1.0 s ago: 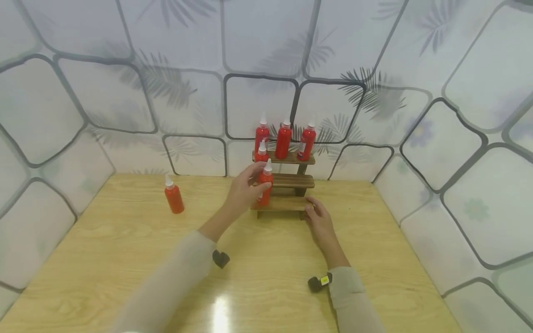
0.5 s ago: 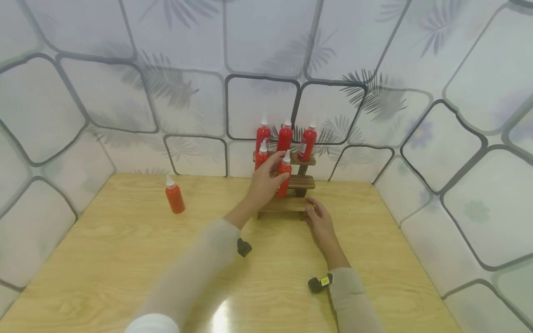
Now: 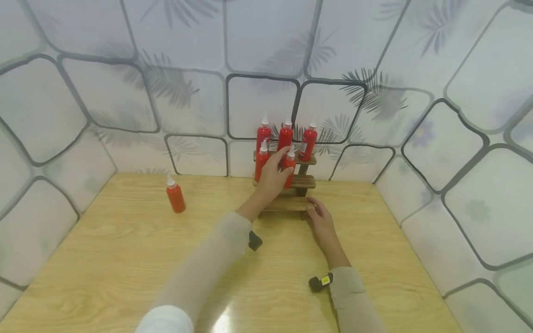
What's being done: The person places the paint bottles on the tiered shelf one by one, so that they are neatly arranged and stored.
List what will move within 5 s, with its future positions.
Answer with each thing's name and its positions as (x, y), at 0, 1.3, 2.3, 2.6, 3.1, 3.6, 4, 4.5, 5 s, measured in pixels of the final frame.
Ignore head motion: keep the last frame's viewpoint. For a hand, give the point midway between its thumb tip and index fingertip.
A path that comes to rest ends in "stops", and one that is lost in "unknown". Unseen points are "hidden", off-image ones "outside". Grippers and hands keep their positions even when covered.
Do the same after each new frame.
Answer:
left hand: (292, 157) (289, 152) (273, 172) (248, 187) (190, 191) (167, 187) (173, 186) (174, 187) (178, 186)

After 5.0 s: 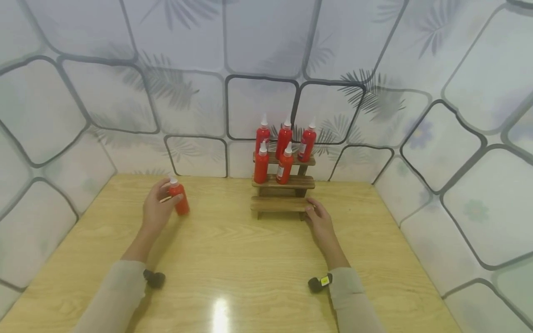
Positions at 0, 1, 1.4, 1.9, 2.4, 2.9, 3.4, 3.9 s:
red paint bottle with white nozzle: (179, 198) (230, 199) (256, 198) (279, 193) (302, 182) (311, 174) (312, 166) (311, 164)
left hand: (177, 186) (232, 190) (258, 188) (282, 186) (303, 175) (312, 167) (312, 160) (311, 157)

